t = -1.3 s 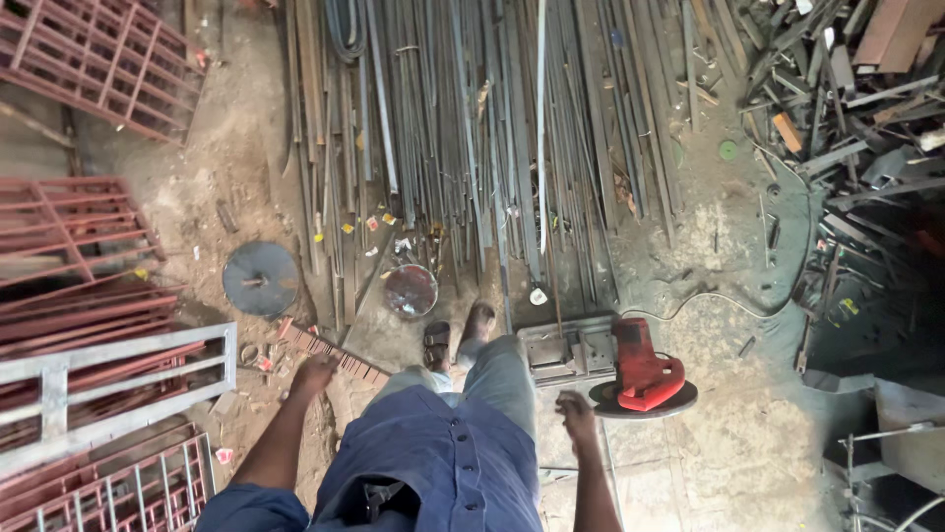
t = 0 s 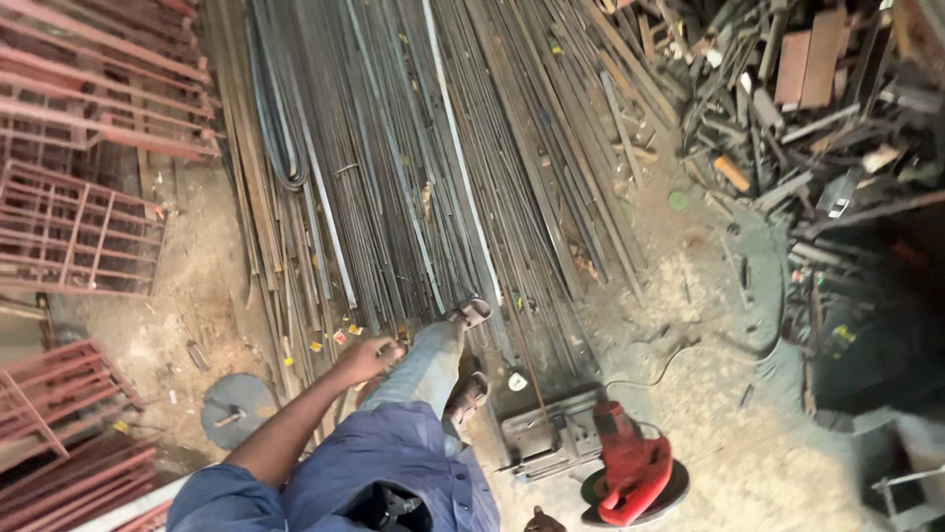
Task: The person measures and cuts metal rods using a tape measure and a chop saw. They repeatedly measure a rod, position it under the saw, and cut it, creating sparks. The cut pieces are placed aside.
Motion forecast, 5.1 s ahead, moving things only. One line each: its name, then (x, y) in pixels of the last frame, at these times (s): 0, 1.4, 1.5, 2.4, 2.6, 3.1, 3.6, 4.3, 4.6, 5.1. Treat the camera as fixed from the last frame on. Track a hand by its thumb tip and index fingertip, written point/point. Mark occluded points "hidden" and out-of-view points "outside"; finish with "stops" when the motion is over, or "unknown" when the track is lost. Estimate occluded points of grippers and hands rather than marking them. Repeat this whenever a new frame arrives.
thin rusty metal rod: (512, 318) (512, 318) (512, 318) (601, 253) (588, 257) (598, 287) (598, 360) (615, 386) (605, 361) (612, 371)
left hand: (402, 351)/(397, 347) (484, 282)/(483, 276) (482, 291)/(481, 286) (577, 262)/(586, 282) (572, 292)/(595, 291) (575, 272)/(590, 269) (549, 254)/(562, 248) (603, 376)/(609, 378) (588, 323)/(597, 316) (595, 300)/(602, 290)
right hand: (528, 474)/(527, 470) (501, 392)/(485, 405) (503, 390)/(489, 402) (578, 309)/(587, 310) (569, 304)/(573, 305) (583, 326)/(589, 329) (598, 427)/(600, 429) (598, 492)/(599, 499) (613, 479)/(618, 486) (615, 477)/(617, 488)

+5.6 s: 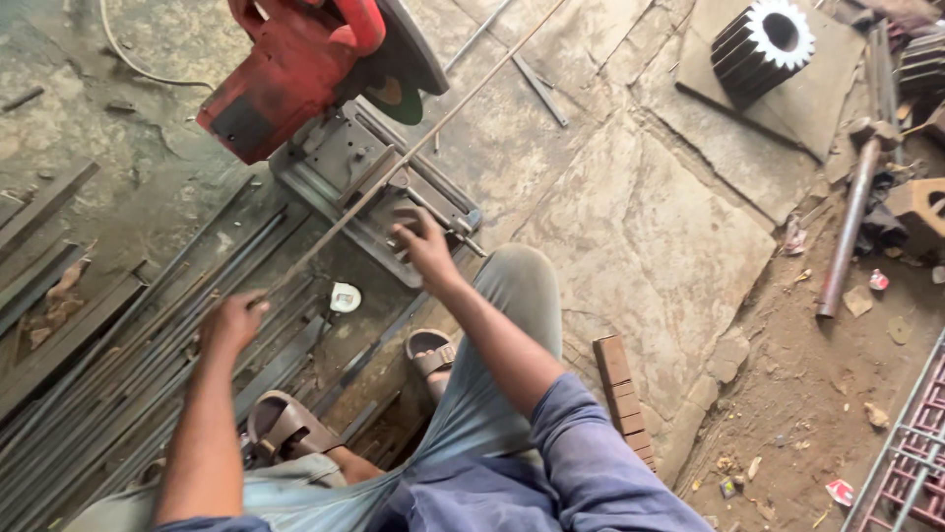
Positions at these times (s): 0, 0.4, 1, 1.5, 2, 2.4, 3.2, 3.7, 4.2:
thin rusty metal rod: (376, 188) (361, 183) (320, 207) (317, 212) (368, 201) stops
white tape measure: (344, 299) (344, 299) (332, 300) (344, 302) (281, 310) (268, 285) (292, 258) (206, 326) (293, 270)
left hand: (268, 302)/(261, 288) (203, 347)/(194, 342) (343, 305)/(347, 308) (310, 293)/(322, 291) (266, 297)/(264, 288) (295, 304)/(261, 268) (330, 264)/(308, 255) (247, 326)/(227, 321) (322, 276)/(309, 268)
right hand: (395, 229)/(395, 214) (299, 257)/(293, 242) (278, 335)/(270, 309) (279, 332)/(273, 304) (273, 283)/(280, 269) (276, 261)/(282, 256) (388, 199)/(365, 201) (462, 155)/(439, 159) (368, 217)/(354, 223)

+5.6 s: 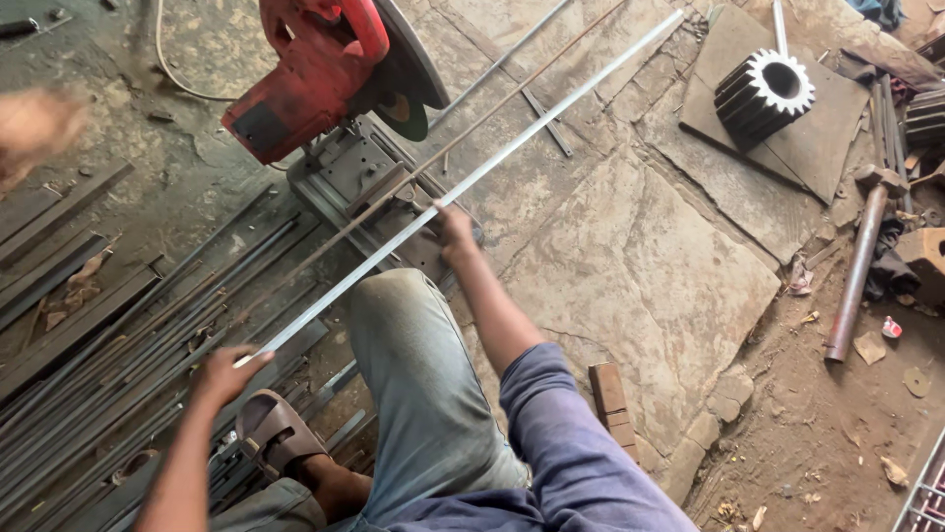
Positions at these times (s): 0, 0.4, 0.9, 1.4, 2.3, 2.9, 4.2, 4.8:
white tape measure: (241, 362) (297, 341) (216, 383) (243, 394) (232, 389) (185, 379) (216, 386) (239, 361)
left hand: (277, 353)/(258, 348) (322, 334)/(308, 333) (249, 375)/(235, 373) (269, 382)/(256, 389) (258, 379)/(244, 384) (209, 371)/(193, 366) (236, 380)/(222, 372) (248, 362)/(240, 360)
right hand: (435, 198)/(430, 201) (416, 228)/(408, 227) (445, 184)/(438, 183) (428, 207)/(428, 203) (420, 220)/(416, 214) (408, 252)/(399, 246) (416, 270)/(418, 269) (306, 315)/(298, 307)

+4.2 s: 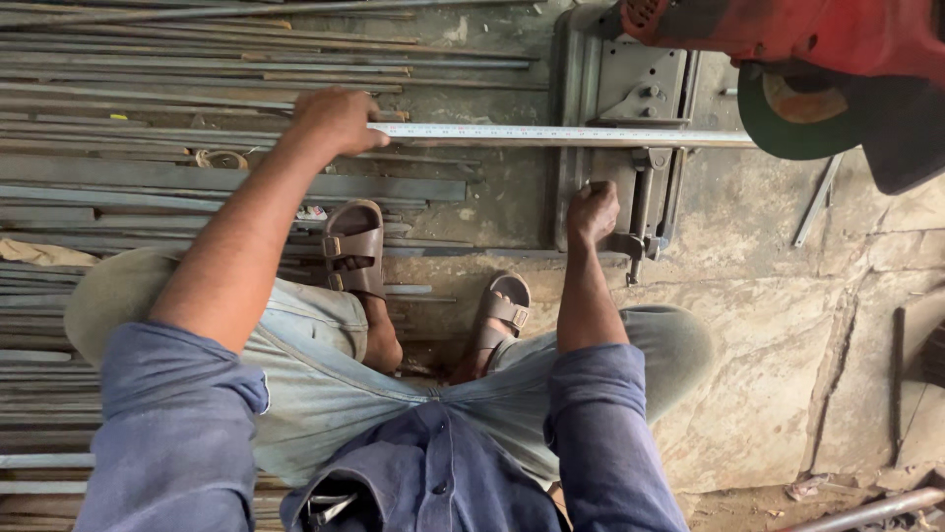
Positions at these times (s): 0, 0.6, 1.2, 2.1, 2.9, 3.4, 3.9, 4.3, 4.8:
white tape measure: (363, 129) (395, 121) (397, 125) (394, 110) (392, 92) (402, 122) (404, 147) (452, 149) (519, 170)
left hand: (387, 143)/(376, 119) (404, 133)/(395, 119) (407, 146)/(391, 121) (418, 127)/(397, 106) (404, 101)/(380, 84) (416, 126)/(390, 105) (426, 157)/(403, 138) (478, 157)/(455, 119) (508, 136)/(501, 88)
right hand: (590, 185)/(592, 186) (493, 148)/(493, 133) (485, 143)/(488, 136) (595, 162)/(615, 168) (729, 216)/(699, 131) (627, 126)/(608, 122) (640, 133)/(613, 121) (616, 130)/(576, 115) (531, 151)/(531, 136)

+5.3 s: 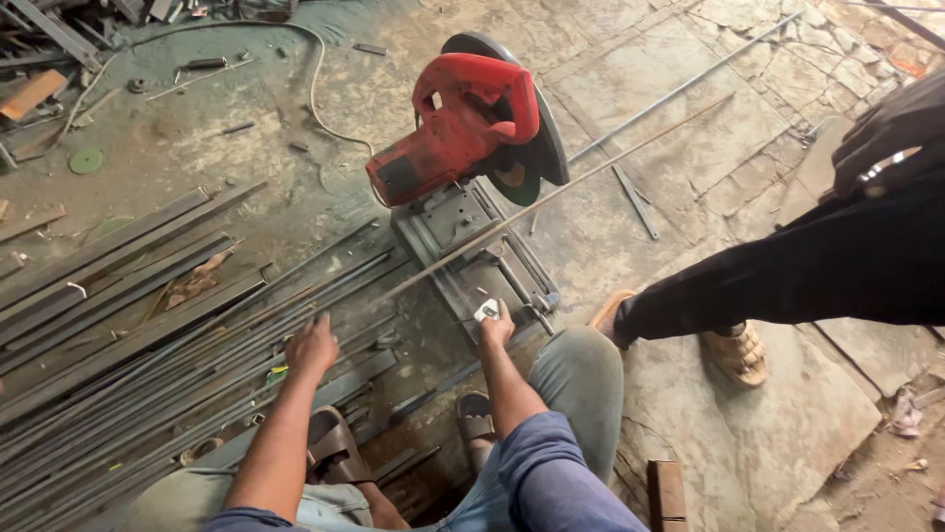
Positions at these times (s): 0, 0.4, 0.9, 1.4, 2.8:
thin rusty metal rod: (443, 262) (435, 260) (484, 277) (527, 320) (400, 297)
white tape measure: (487, 310) (489, 302) (523, 318) stops
left hand: (331, 339)/(322, 320) (321, 329)/(316, 324) (347, 372)/(343, 367) (368, 433)/(363, 430) (241, 298)/(202, 267)
right hand: (482, 309)/(495, 290) (483, 301)/(511, 286) (531, 221)/(525, 231) (562, 245)/(553, 246) (402, 296)/(409, 285)

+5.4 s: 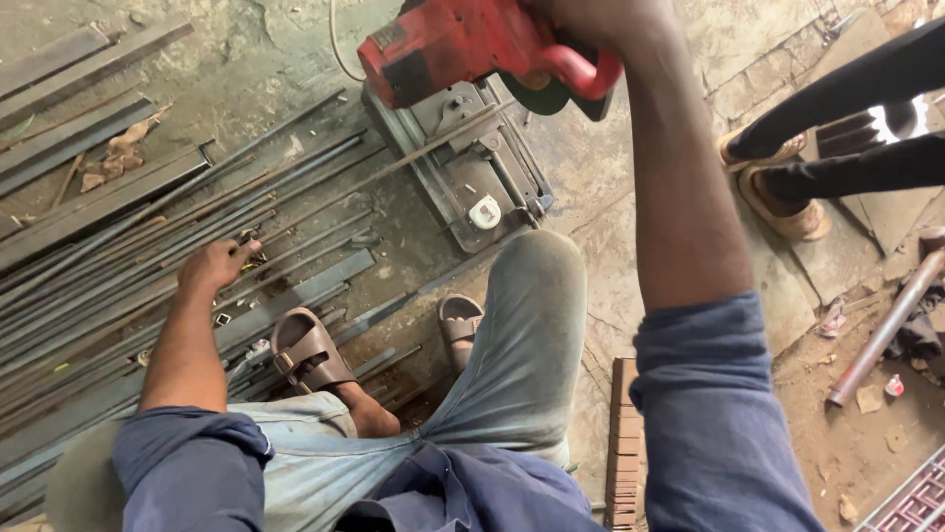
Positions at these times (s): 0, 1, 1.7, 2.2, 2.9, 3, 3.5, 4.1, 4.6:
thin rusty metal rod: (347, 192) (321, 193) (332, 195) (323, 199) (315, 201) (309, 196) (294, 211) (297, 218) (294, 221)
red chop saw: (472, 59) (490, 118) (499, 128) (497, 134) (498, 109) (496, 96) (492, 98) (493, 102) (485, 99)
left hand: (260, 242)/(238, 247) (261, 225)/(242, 234) (271, 230)/(244, 231) (269, 229)/(248, 234) (263, 221)/(246, 234) (266, 220)/(244, 228) (262, 230)/(237, 236) (254, 234)/(237, 245) (248, 246)/(223, 247)
right hand: (546, 18)/outside (569, 137)/(576, 139) (573, 141)/(581, 131) (573, 137)/(588, 145) (571, 158)/(578, 143) (571, 162)/(576, 149) (553, 179)/(562, 166) (544, 187)/(550, 174) (531, 181)/(541, 167)

